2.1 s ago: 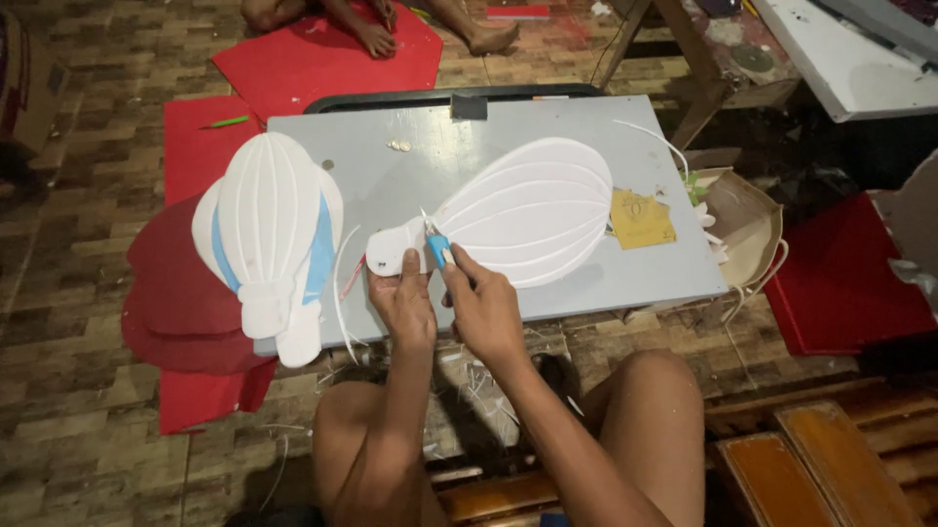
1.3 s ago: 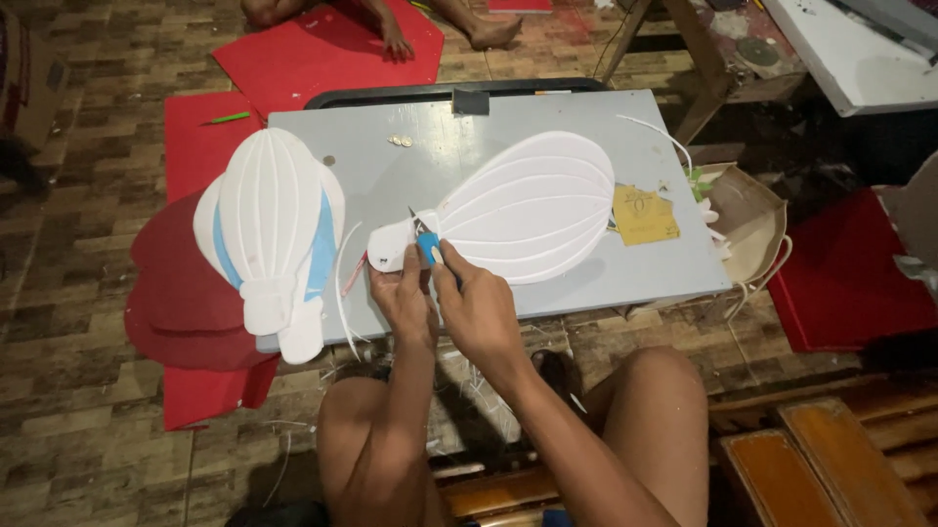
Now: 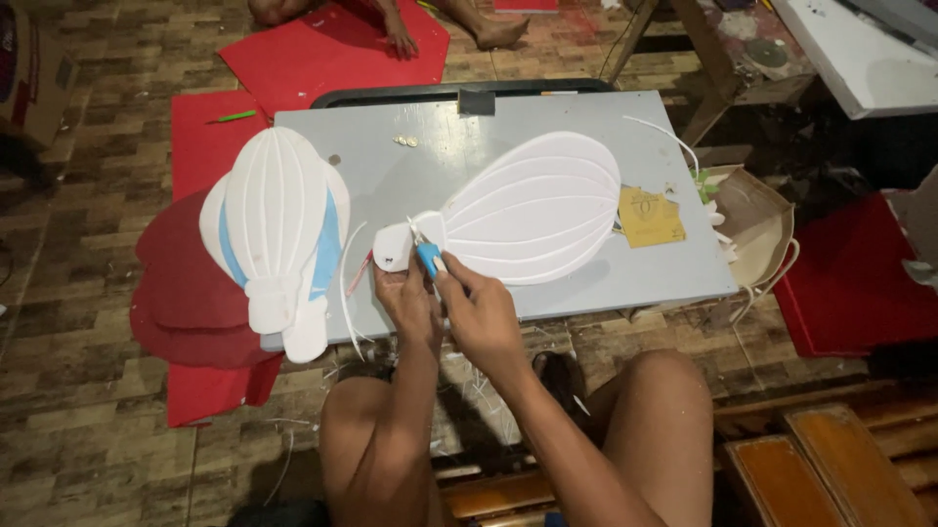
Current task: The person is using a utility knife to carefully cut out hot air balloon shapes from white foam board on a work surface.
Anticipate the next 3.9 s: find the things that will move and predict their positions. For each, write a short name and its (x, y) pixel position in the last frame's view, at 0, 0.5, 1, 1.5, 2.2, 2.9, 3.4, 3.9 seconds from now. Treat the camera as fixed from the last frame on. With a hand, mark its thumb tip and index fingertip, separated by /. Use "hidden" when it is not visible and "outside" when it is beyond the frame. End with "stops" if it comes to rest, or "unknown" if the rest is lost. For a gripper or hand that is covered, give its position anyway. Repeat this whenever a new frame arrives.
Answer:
white foam hot air balloon cutout: (520, 211) (522, 212) (517, 210) (513, 207) (467, 256) (472, 266) (466, 299) (464, 313)
blue utility knife: (429, 259) (421, 257) (407, 257) (397, 248) (440, 139) (515, 159) (514, 179) (516, 189)
left hand: (419, 254)/(395, 244) (425, 257)/(402, 243) (425, 259)/(398, 240) (419, 253)/(400, 241) (416, 149)/(397, 142) (458, 142)/(443, 115) (469, 172)/(461, 149) (476, 192)/(471, 170)
right hand: (441, 275)/(441, 264) (428, 272)/(427, 254) (419, 275)/(417, 252) (410, 266)/(410, 246) (456, 152)/(454, 133) (534, 162)/(522, 142) (532, 186)/(525, 168) (533, 198)/(526, 183)

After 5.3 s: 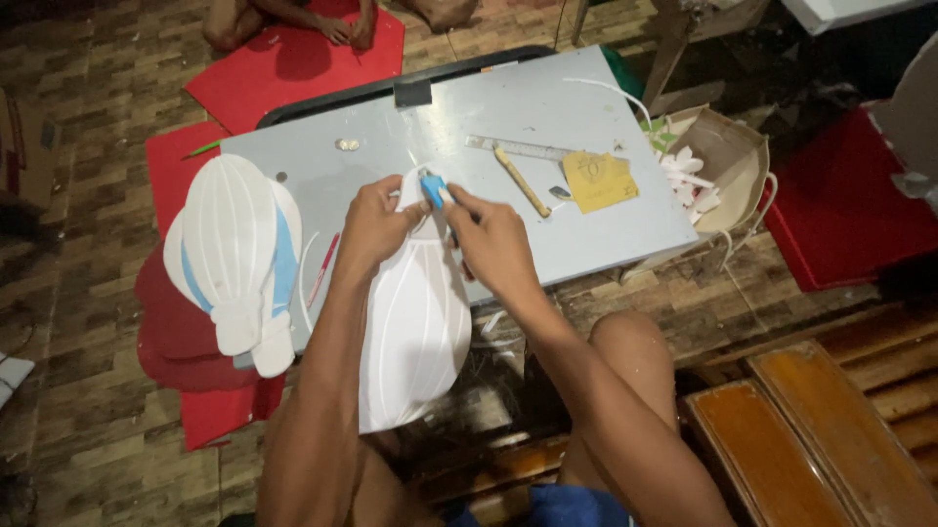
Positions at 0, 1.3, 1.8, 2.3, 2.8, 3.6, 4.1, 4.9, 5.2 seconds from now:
white foam hot air balloon cutout: (415, 319) (426, 278) (401, 212) (282, 135) (311, 105) (297, 94) (294, 97) (439, 124) (437, 129)
blue utility knife: (437, 193) (532, 205) (522, 237) (527, 233) (451, 244) (421, 234) (422, 239) (409, 247) (398, 252)
left hand: (424, 206)/(423, 188) (374, 173)/(366, 155) (239, 149)/(254, 157) (391, 255)/(373, 239) (405, 238)/(394, 225) (410, 249)/(394, 234) (409, 249)/(390, 232) (374, 257)/(370, 240) (375, 261)/(369, 243)
right hand: (453, 211)/(451, 194) (535, 215)/(541, 211) (519, 242)/(519, 223) (527, 251)/(530, 234) (455, 272)/(458, 238) (434, 284)/(432, 235) (429, 293)/(433, 241) (425, 264)/(421, 241) (415, 271)/(415, 245)

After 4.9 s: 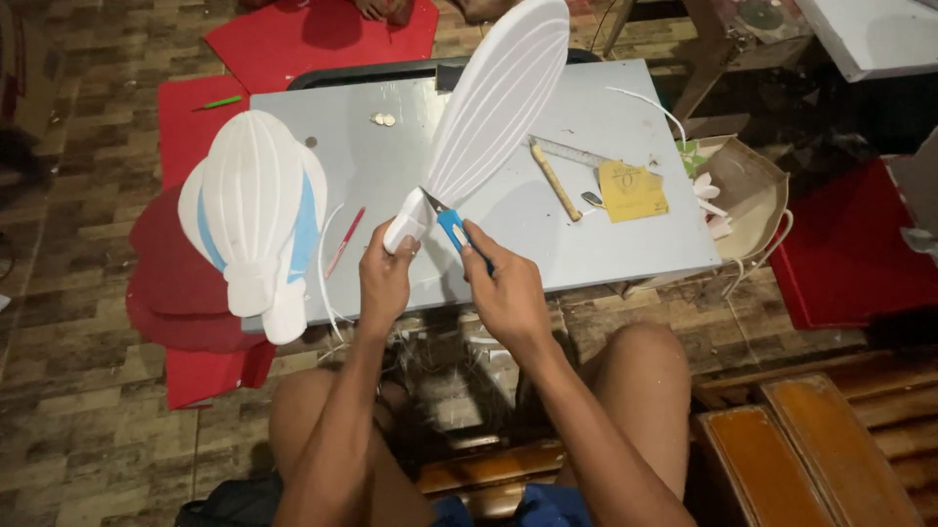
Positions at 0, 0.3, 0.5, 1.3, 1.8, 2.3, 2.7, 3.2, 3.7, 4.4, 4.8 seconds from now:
white foam hot air balloon cutout: (491, 114) (488, 119) (494, 119) (490, 122) (488, 124) (426, 95) (410, 94) (402, 97) (396, 97) (449, 129) (398, 106)
blue utility knife: (456, 233) (448, 235) (445, 231) (436, 233) (432, 235) (528, 204) (522, 233) (516, 228) (511, 231) (494, 238) (479, 236)
left hand: (407, 239)/(402, 222) (406, 243)/(402, 224) (408, 243)/(404, 224) (408, 244)/(404, 223) (409, 245)/(404, 223) (395, 230)/(391, 213) (424, 237)/(416, 228) (432, 249)/(418, 234) (433, 255)/(418, 237) (451, 255)/(440, 240) (428, 238)/(417, 222)
right hand: (472, 251)/(466, 228) (465, 257)/(462, 231) (464, 251)/(461, 228) (451, 257)/(449, 235) (448, 254)/(446, 230) (535, 227)/(536, 215) (526, 247)/(534, 235) (520, 243)/(528, 230) (506, 246)/(512, 241) (468, 239)/(489, 235) (481, 255)/(487, 232)

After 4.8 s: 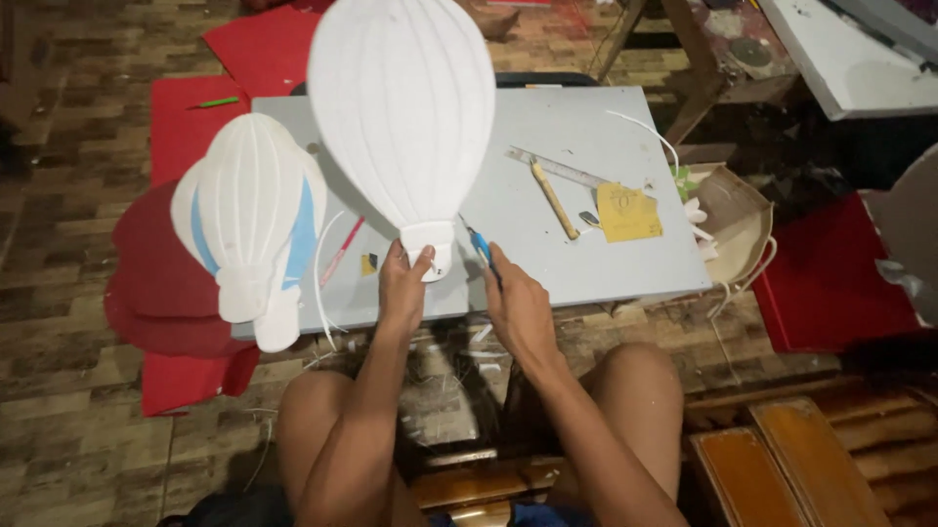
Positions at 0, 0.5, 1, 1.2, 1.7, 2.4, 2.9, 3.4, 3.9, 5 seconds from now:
white foam hot air balloon cutout: (405, 117) (397, 110) (393, 112) (392, 114) (395, 117) (383, 117) (371, 127) (443, 149) stops
left hand: (428, 249)/(417, 233) (427, 247)/(414, 231) (426, 246)/(413, 229) (426, 246)/(413, 230) (426, 246)/(413, 230) (422, 245)/(409, 230) (415, 250)/(396, 230) (425, 255)/(419, 236) stops
right hand: (484, 270)/(490, 247) (480, 271)/(486, 247) (471, 270)/(477, 248) (473, 270)/(478, 249) (468, 271)/(473, 249) (468, 269)/(470, 254) (494, 274)/(495, 266) (509, 265)/(496, 251) (508, 264)/(496, 251) (519, 280)/(500, 262)

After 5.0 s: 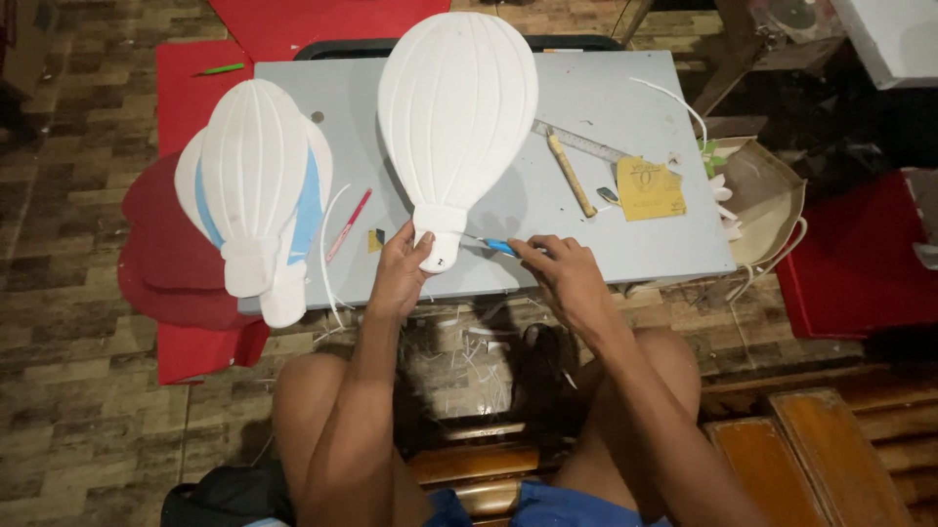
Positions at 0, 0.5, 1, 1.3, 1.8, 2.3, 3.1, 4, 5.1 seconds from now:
white foam hot air balloon cutout: (454, 122) (456, 127) (412, 101) (414, 87) (402, 91) (423, 93) (365, 112) (357, 112) (366, 113)
blue utility knife: (501, 247) (497, 244) (565, 223) (520, 205) (524, 231) (524, 231) (519, 227) (473, 252) (473, 246)
left hand: (430, 233)/(425, 214) (429, 234)/(425, 216) (432, 239)/(411, 211) (438, 243)/(414, 207) (433, 243)/(410, 210) (443, 252)/(422, 219) (434, 243)/(421, 232) stops
right hand: (528, 263)/(508, 244) (533, 257)/(509, 243) (569, 246)/(572, 226) (521, 244)/(532, 207) (462, 271)/(459, 249) (461, 255)/(473, 235) (529, 245)/(533, 244) (482, 281)/(488, 249) (479, 270)/(484, 246)

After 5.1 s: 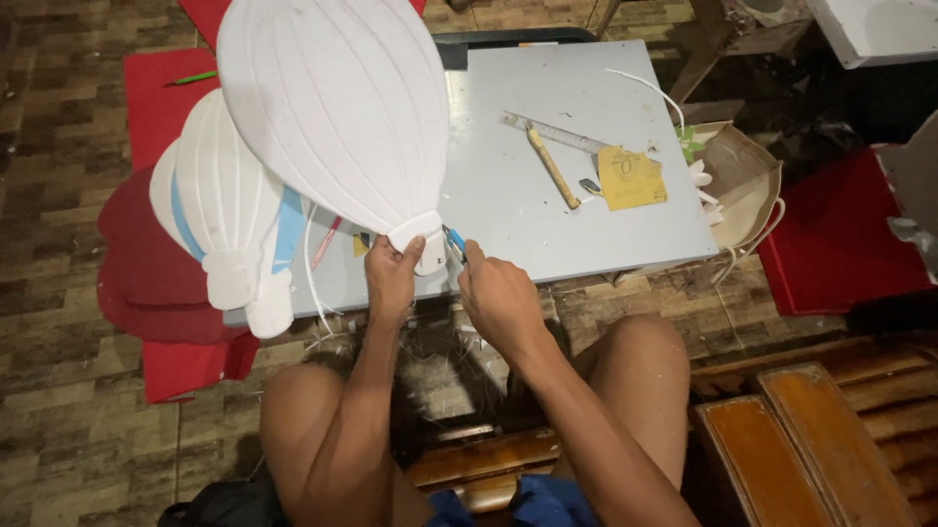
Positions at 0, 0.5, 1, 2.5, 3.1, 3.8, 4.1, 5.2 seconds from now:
white foam hot air balloon cutout: (343, 117) (345, 119) (348, 118) (385, 132) (391, 119) (411, 110) (434, 113) (446, 115)
blue utility knife: (459, 244) (481, 237) (468, 252) (516, 262) (525, 273) (492, 273) (434, 261) (417, 251)
left hand: (417, 243)/(403, 229) (418, 245)/(403, 226) (415, 245)/(402, 227) (424, 250)/(404, 223) (424, 261)/(408, 233) (417, 249)/(407, 235) (424, 255)/(421, 242) (424, 257)/(422, 250)
right hand: (466, 268)/(471, 244) (494, 258)/(495, 243) (478, 276)/(477, 253) (525, 283)/(526, 266) (531, 296)/(533, 277) (499, 293)/(499, 272) (453, 279)/(446, 257) (434, 273)/(432, 248)

